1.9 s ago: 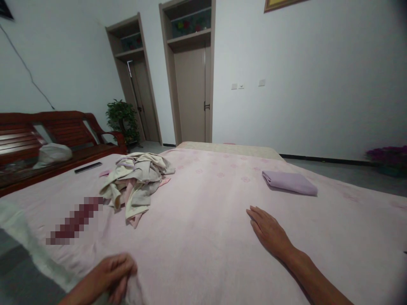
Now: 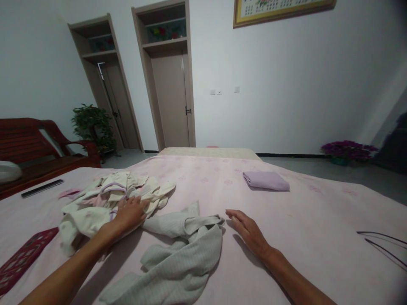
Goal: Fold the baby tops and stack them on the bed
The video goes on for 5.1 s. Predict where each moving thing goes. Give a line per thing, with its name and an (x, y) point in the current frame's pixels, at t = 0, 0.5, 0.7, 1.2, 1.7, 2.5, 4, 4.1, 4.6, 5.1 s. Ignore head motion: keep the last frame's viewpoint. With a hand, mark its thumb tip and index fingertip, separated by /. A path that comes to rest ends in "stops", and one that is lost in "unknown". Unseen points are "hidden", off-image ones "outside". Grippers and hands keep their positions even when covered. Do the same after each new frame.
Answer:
light gray ribbed baby top: (183, 258) (179, 266) (193, 255) (225, 253) (224, 252) (223, 252) (238, 247) (239, 247) (238, 248) (230, 235)
bunch of cream baby tops with purple trim: (111, 203) (110, 204) (105, 208) (100, 209) stops
left hand: (143, 212)/(150, 201) (138, 208)/(146, 197) (118, 184)/(120, 173) (113, 194)/(110, 183) (175, 209)/(178, 199) (179, 220)/(182, 210) (179, 220)/(182, 211) (179, 218)/(183, 212) (211, 269)/(216, 250) (192, 233)/(191, 236)
right hand: (232, 219)/(226, 214) (190, 235)/(185, 223) (213, 205)/(208, 206) (269, 210)/(267, 208) (267, 211)/(264, 209) (266, 211)/(263, 209) (275, 206)/(271, 209) (274, 207)/(271, 208) (267, 215)/(267, 197) (266, 211)/(262, 206)

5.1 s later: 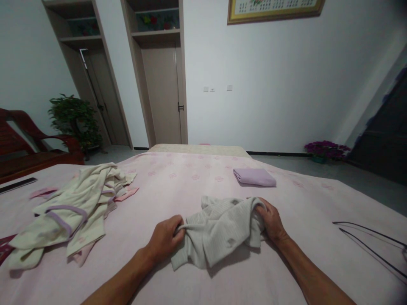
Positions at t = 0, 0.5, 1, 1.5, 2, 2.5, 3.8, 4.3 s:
light gray ribbed baby top: (219, 230) (208, 218) (202, 219) (207, 218) (209, 218) (212, 218) (200, 213) (206, 207)
left hand: (181, 230)/(180, 233) (154, 207)/(152, 210) (149, 205)/(148, 206) (189, 237)/(196, 223) (187, 228)/(191, 225) (184, 229)/(197, 220) (164, 210)/(168, 206) (169, 214)/(176, 205)
right hand: (254, 206)/(250, 201) (249, 206)/(247, 207) (241, 215)/(239, 215) (237, 216)/(234, 218) (236, 214)/(234, 217) (238, 205)/(235, 204) (239, 225)/(229, 209) (247, 211)/(244, 196)

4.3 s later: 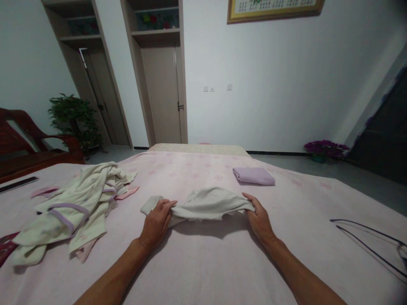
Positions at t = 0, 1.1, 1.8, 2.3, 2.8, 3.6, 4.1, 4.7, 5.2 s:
light gray ribbed baby top: (205, 205) (205, 206) (206, 217) (205, 221) (202, 224) (197, 233) (194, 232) (208, 188) (203, 184)
left hand: (170, 212)/(176, 203) (165, 207)/(169, 206) (154, 200)/(156, 205) (155, 200)/(158, 203) (154, 200)/(156, 205) (151, 200)/(153, 206) (148, 199)/(151, 205) (129, 166)/(133, 170) (95, 126)/(99, 136)
right hand: (246, 209)/(243, 194) (249, 197)/(245, 197) (246, 210)/(241, 205) (235, 217)/(232, 214) (239, 208)/(235, 209) (229, 256)/(214, 248) (229, 276)/(229, 260) (262, 177)/(256, 172) (283, 144)/(283, 149)

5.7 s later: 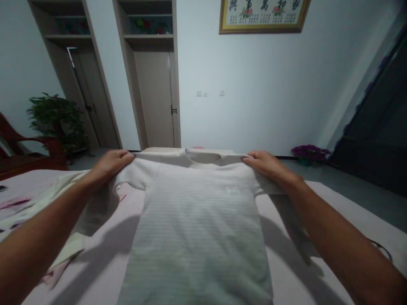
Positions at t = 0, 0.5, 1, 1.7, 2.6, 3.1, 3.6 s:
light gray ribbed baby top: (198, 229) (196, 236) (202, 243) stops
left hand: (134, 157)/(130, 163) (151, 183)/(150, 183) (186, 207)/(184, 198) stops
right hand: (242, 160)/(245, 166) (229, 182)/(230, 186) (248, 200)/(255, 207) (272, 200)/(264, 194) (278, 197)/(282, 198) (256, 195)/(257, 191) (253, 201)/(256, 194)

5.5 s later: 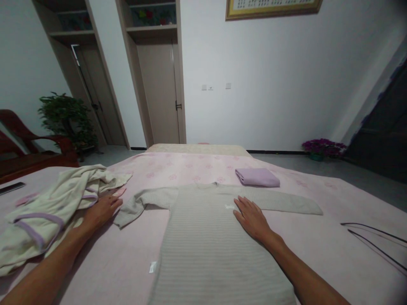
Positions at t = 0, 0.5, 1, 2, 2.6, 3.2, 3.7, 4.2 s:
left hand: (122, 203)/(121, 204) (114, 190)/(112, 188) (146, 194)/(147, 189) (185, 217)/(184, 205) (187, 217)/(187, 207) (201, 198)/(195, 188) (195, 195)/(191, 188) (193, 210)/(189, 199)
right hand: (235, 211)/(235, 201) (235, 211)/(235, 201) (235, 211)/(235, 201) (267, 242)/(259, 230) (267, 237)/(258, 230) (214, 193)/(218, 186) (214, 194)/(220, 186) (221, 201)/(226, 192)

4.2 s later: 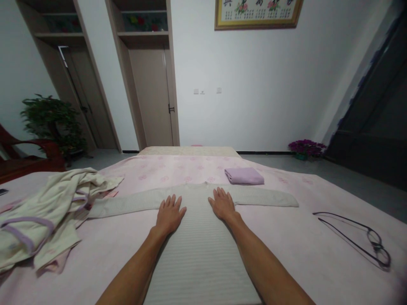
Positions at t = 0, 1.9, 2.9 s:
left hand: (184, 208)/(180, 198) (167, 203)/(167, 197) (113, 208)/(108, 205)

